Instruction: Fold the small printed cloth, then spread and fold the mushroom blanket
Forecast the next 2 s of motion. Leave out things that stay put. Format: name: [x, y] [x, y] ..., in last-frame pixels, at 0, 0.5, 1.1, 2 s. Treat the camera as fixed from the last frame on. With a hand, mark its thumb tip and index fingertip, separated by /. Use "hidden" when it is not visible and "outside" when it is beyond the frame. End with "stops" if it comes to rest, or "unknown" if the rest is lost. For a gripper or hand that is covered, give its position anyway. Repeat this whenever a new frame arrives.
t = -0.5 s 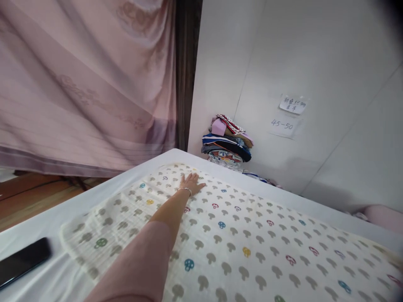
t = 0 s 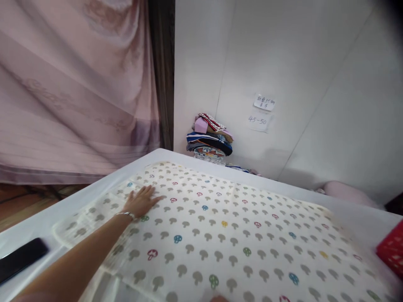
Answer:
left hand: [157, 199]/[158, 190] [120, 227]/[119, 222] [120, 237]/[116, 229] [146, 241]/[154, 228]

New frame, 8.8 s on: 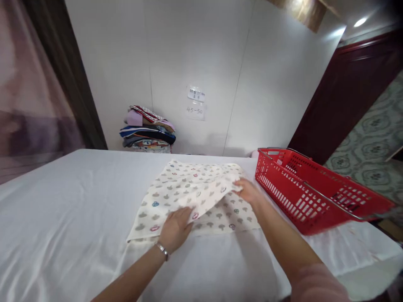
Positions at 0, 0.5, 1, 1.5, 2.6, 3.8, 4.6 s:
white mushroom-print blanket: [198, 193] [206, 191] [209, 192] [208, 193] [174, 207] stops
left hand: [188, 223]/[192, 211] [167, 228]/[176, 218] [165, 233]/[175, 220] [157, 229]/[157, 225] [135, 219]/[139, 208] [210, 282]/[211, 285] [209, 281]/[210, 284]
right hand: [235, 185]/[234, 178] [265, 213]/[263, 206] [272, 211]/[272, 209] [273, 212]/[273, 215] [208, 265]/[212, 238] [227, 182]/[223, 187] [239, 191]/[240, 184]

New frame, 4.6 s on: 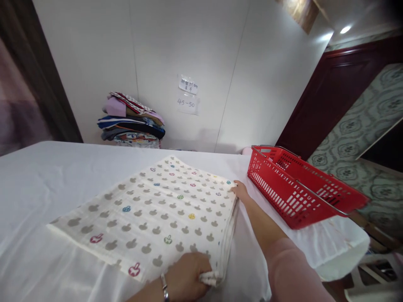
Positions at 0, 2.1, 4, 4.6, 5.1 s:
white mushroom-print blanket: [167, 207] [168, 207] [184, 214] [179, 245] [174, 142]
left hand: [204, 286]/[204, 290] [229, 233]/[230, 232] [204, 294]/[210, 283] outside [97, 54]/[103, 58]
right hand: [231, 189]/[233, 182] [236, 205]/[238, 190] [232, 179]/[231, 177] [274, 170]/[273, 156] [234, 99]/[243, 90]

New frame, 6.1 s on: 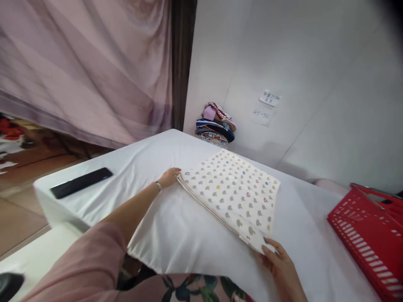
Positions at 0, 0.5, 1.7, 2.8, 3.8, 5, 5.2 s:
left hand: [180, 179]/[184, 178] [173, 185]/[174, 181] [170, 188]/[172, 182] [170, 186]/[172, 182] [171, 185]/[173, 185] [174, 187]/[178, 187] [180, 191]/[183, 192]
right hand: [265, 249]/[266, 241] [256, 257]/[255, 244] [178, 186]/[176, 188] [192, 198]/[186, 197] [191, 201]/[188, 202] [192, 199]/[189, 200] [191, 198]/[188, 199]

